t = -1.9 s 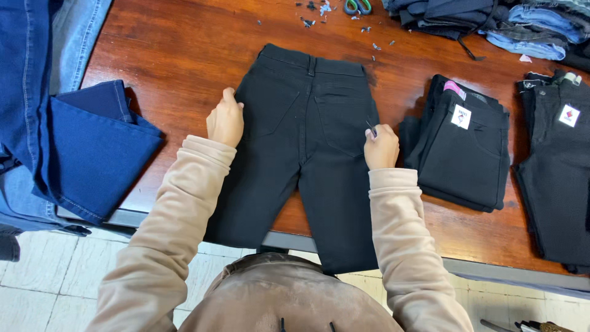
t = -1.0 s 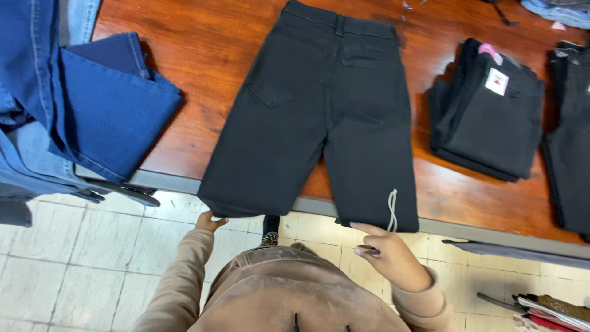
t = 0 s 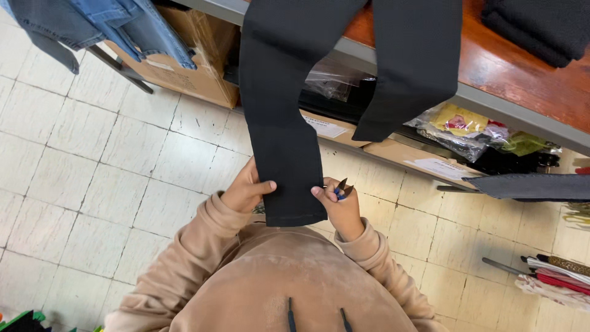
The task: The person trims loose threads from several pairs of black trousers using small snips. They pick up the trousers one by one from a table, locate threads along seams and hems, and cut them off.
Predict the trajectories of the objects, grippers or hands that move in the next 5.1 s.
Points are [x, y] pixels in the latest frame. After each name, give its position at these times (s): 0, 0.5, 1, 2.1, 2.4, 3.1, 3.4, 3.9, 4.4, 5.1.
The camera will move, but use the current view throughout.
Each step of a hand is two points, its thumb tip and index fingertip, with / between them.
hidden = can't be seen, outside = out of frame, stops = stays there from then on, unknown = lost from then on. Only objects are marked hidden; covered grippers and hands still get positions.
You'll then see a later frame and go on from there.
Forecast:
black trousers with gold ankle zippers: [281, 60] [275, 72] [281, 78] [279, 84] [282, 87] [286, 79] [297, 67] outside [343, 14] [392, 92]
small blue-handled thread snips: [342, 191] [348, 196] [358, 206] [351, 225] [360, 219] [361, 203] [355, 201] [420, 149] [401, 139] [428, 185]
left hand: [276, 185]/[270, 146] [272, 197]/[256, 157] [282, 204]/[268, 163] [281, 211]/[280, 177] [283, 225]/[298, 202] [285, 195]/[280, 205] [304, 182]/[304, 176] outside [345, 149]/[348, 128] [369, 225]/[368, 215]
right hand: [311, 186]/[333, 202] [329, 188]/[335, 190] [331, 199]/[335, 185] [323, 223]/[327, 206] [340, 206]/[335, 219] [348, 192]/[346, 212] [340, 191]/[331, 196] [411, 140]/[402, 139] [392, 137]/[388, 136] [411, 187]/[407, 177]

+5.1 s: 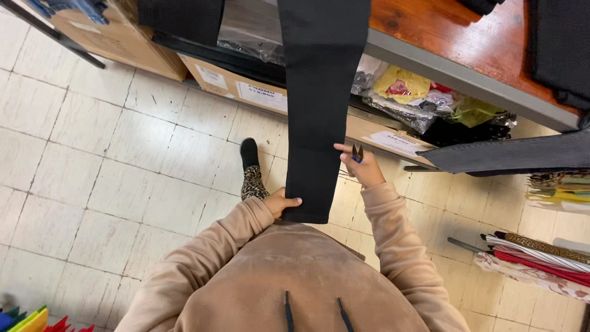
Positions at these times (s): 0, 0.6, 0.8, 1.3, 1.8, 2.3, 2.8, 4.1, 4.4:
black trousers with gold ankle zippers: [321, 55] [318, 82] [318, 85] [320, 85] [317, 81] [318, 86] [321, 83] [321, 88] [320, 88]
small blue-handled thread snips: [357, 154] [351, 218] [354, 215] [346, 218] [361, 190] [364, 201] [350, 207] [369, 210] [364, 202]
left hand: [305, 200]/[307, 190] [303, 206]/[288, 164] [314, 219]/[308, 186] [302, 198]/[300, 194] [293, 172]/[317, 188] [310, 192]/[303, 184] [327, 191]/[320, 182] [327, 195]/[319, 186] [325, 196]/[318, 186]
right hand: [340, 156]/[336, 146] [329, 219]/[333, 199] [339, 214]/[337, 198] [337, 203]/[334, 203] [350, 181]/[342, 188] [350, 196]/[344, 182] [344, 211]/[358, 193] [361, 207]/[377, 203] [355, 199]/[371, 197]

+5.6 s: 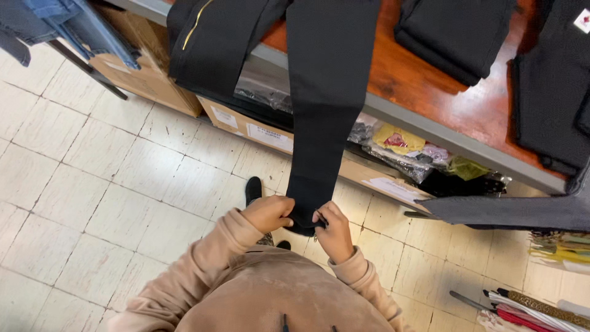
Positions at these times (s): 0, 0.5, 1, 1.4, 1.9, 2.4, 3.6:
black trousers with gold ankle zippers: [323, 60] [300, 24] [372, 57] [400, 180] [408, 264] [420, 277] [497, 219]
small blue-handled thread snips: [322, 219] [323, 160] [467, 46] [466, 180] [503, 278] [522, 308] hidden
left hand: [287, 210]/[285, 207] outside [373, 125]/[386, 115] [375, 178]/[390, 150] [371, 233]/[379, 231] [360, 210]/[368, 213] unknown
right hand: [318, 223]/[316, 221] [314, 156]/[311, 167] [411, 52]/[451, 61] [413, 181]/[448, 173] [436, 262]/[489, 278] [452, 286]/[508, 307] outside

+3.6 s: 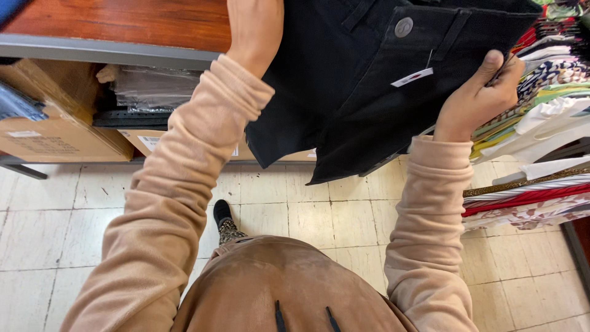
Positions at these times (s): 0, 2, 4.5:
black trousers with gold ankle zippers: [360, 88] [348, 104] [206, 8]
right hand: [498, 57]/[489, 73] [414, 55]/[444, 38] unknown

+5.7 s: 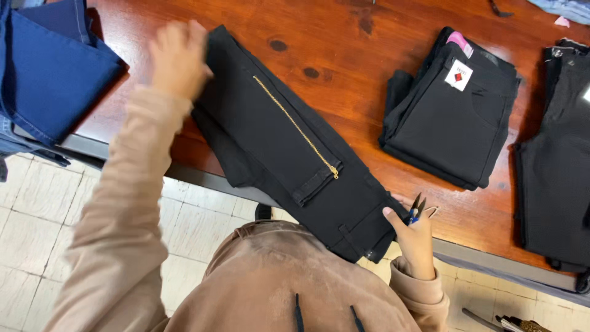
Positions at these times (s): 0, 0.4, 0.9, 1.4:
black trousers with gold ankle zippers: [295, 152] [283, 145] [278, 150] [285, 157]
small blue-handled thread snips: [416, 210] [412, 205] [414, 204] [423, 171]
left hand: [218, 83]/[211, 39] [295, 178]/[299, 176] [294, 228]/[309, 184] [272, 162]/[312, 167]
right hand: [389, 209]/[394, 197] [384, 205]/[396, 203] [387, 204]/[398, 202] [392, 188]/[389, 158]

